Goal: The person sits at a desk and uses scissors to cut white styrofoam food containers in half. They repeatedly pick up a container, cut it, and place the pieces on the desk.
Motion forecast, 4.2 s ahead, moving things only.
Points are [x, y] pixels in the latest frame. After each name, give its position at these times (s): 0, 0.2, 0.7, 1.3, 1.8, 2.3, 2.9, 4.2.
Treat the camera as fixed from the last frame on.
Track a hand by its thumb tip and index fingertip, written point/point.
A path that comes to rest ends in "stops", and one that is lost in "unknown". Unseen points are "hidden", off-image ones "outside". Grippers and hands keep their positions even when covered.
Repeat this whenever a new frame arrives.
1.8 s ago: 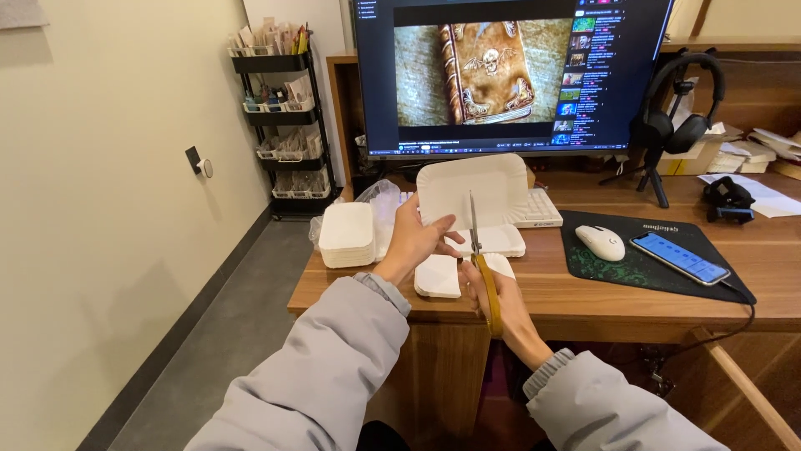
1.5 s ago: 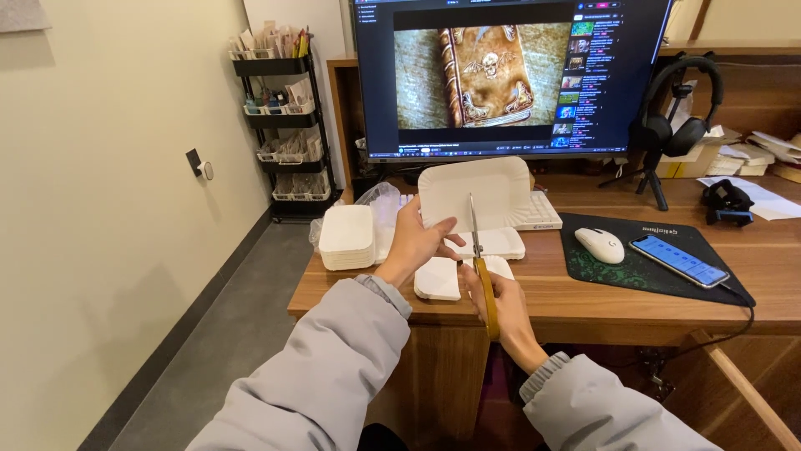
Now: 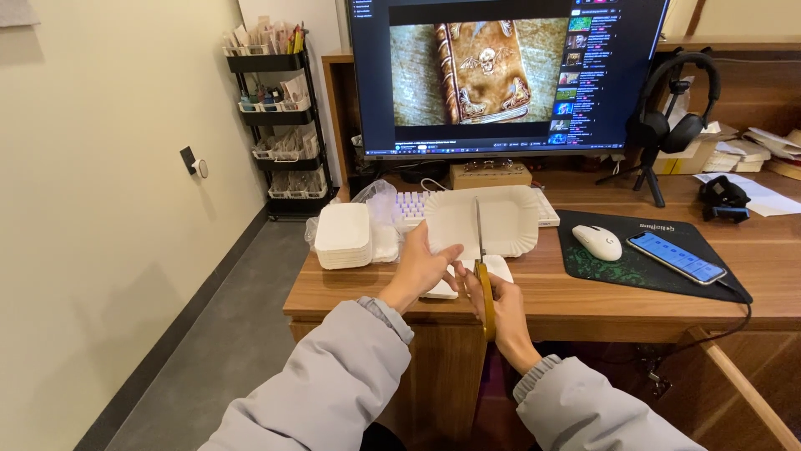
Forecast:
yellow-handled scissors: [483, 269] [482, 269] [481, 275] [480, 298] [498, 297] [546, 219] [571, 223] [524, 234]
white food tray: [482, 222] [481, 222] [479, 233] [472, 263] [424, 244] [427, 258] [439, 271] [439, 272]
white food tray half: hidden hidden hidden hidden [507, 239] [507, 239] [513, 248] [485, 271]
left hand: [460, 248]/[453, 233] [459, 249]/[453, 235] [463, 256]/[454, 243] [461, 286]/[451, 272] [429, 265]/[405, 217] [428, 255]/[416, 226] [457, 293]/[441, 247] [461, 297]/[443, 252]
right hand: [456, 268]/[465, 298] [459, 274]/[468, 302] [461, 278]/[467, 308] [460, 303]/[464, 331] [480, 300]/[484, 327] [523, 223]/[530, 238] [548, 218]/[544, 239] [502, 241]/[513, 248]

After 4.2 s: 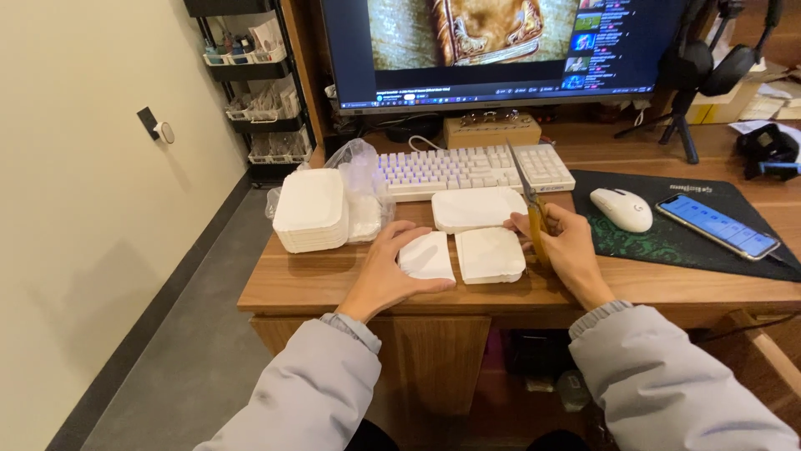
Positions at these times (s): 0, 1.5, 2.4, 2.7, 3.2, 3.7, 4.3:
yellow-handled scissors: [533, 207] [525, 212] [561, 190] [552, 186] stops
left hand: [452, 291]/[429, 232] [483, 292]/[454, 257] [479, 292]/[456, 244] [424, 211]/[429, 196] [417, 222]/[433, 198] stops
right hand: [505, 216]/[518, 225] [517, 235]/[517, 235] [544, 213]/[548, 225] [536, 208]/[538, 222] [531, 212]/[534, 223] [542, 208]/[539, 218] [540, 207]/[537, 217]

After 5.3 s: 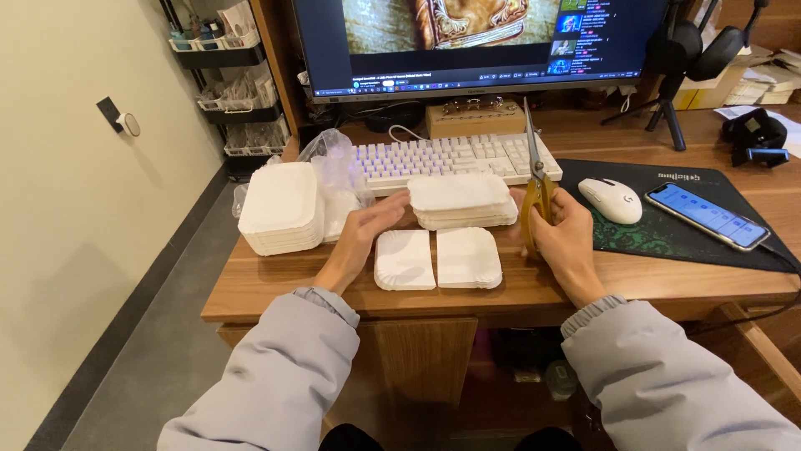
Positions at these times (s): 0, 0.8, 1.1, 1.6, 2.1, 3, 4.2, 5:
yellow-handled scissors: [538, 179] [518, 198] [521, 197] [555, 179] [534, 195] [443, 237] [454, 244] [454, 256]
white food tray: [458, 190] [442, 194] [438, 181] [407, 156] [379, 119] [409, 119] [428, 137] [430, 145]
left hand: [402, 210]/[414, 197] [393, 205]/[391, 199] [399, 213]/[381, 185] [383, 206]/[350, 167] [343, 162]/[317, 115] [352, 169]/[309, 56] [370, 175]/[344, 80] [372, 189]/[338, 88]
right hand: [519, 205]/[516, 207] [496, 214]/[503, 210] [499, 211]/[503, 205] [548, 209]/[548, 196] [516, 214]/[516, 234] [433, 244]/[416, 255] [439, 256]/[420, 269] [429, 267]/[437, 302]

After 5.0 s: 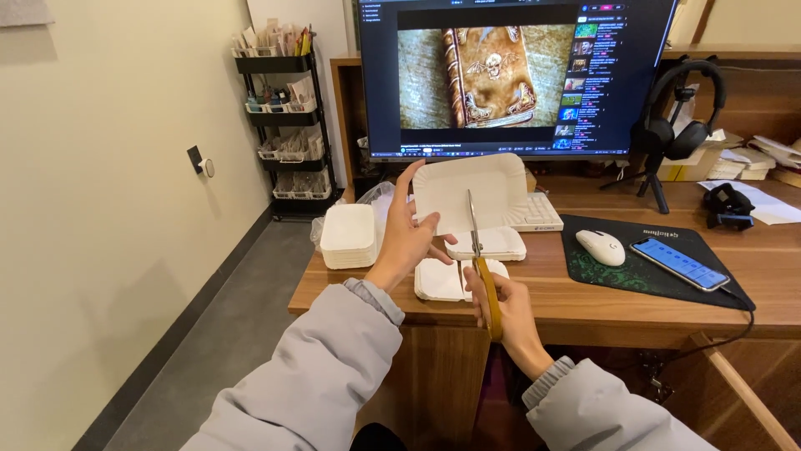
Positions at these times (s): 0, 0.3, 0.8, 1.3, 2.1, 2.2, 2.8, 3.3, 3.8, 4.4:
yellow-handled scissors: [481, 264] [478, 266] [484, 268] [488, 271] [489, 281] [488, 283] [485, 294] [549, 271] [570, 226] [554, 231]
white food tray: [469, 194] [470, 198] [483, 212] [490, 222] [493, 236] [492, 239] [485, 255] [436, 231] [445, 247] [456, 251]
left hand: [434, 217]/[419, 160] [444, 222]/[418, 163] [457, 237]/[432, 173] [464, 248]/[446, 192] [465, 262]/[441, 201] [464, 265]/[441, 204] [462, 282]/[441, 225] [435, 250]/[409, 210] [445, 261]/[432, 237] [460, 299]/[446, 250]
right hand: [464, 270]/[468, 296] [460, 276]/[464, 295] [464, 274]/[468, 297] [471, 282]/[470, 297] [468, 290]/[471, 307] [468, 293]/[470, 310] [469, 306]/[472, 327] [524, 275]/[529, 293] [552, 232]/[553, 249] [543, 245]/[546, 257]

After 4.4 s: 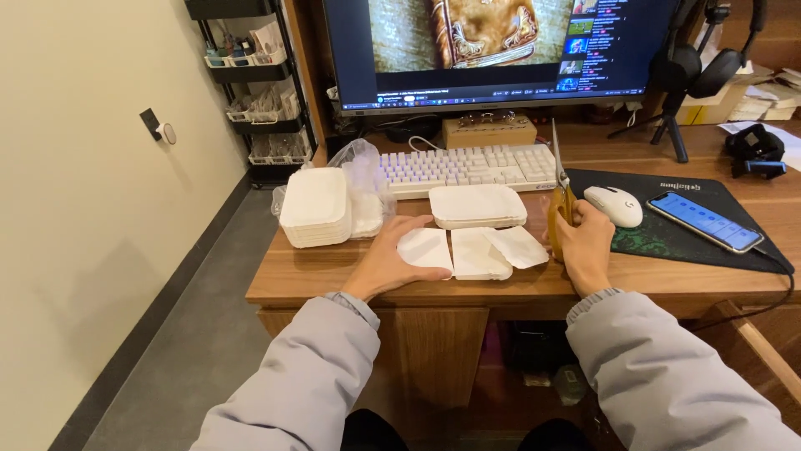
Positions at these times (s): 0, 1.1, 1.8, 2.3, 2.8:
white food tray: [425, 249] [449, 260] [444, 264] [454, 250] [454, 250]
white food tray half: [517, 246] [517, 246] [517, 246] [517, 246] [479, 214]
left hand: [448, 283]/[430, 221] [445, 290]/[448, 252] [428, 291]/[441, 259] [471, 244]/[483, 226] [479, 248]/[474, 249]
right hand: [547, 209]/[550, 224] [549, 210]/[552, 225] [559, 209]/[563, 225] [557, 209]/[561, 223] [556, 205]/[577, 229]

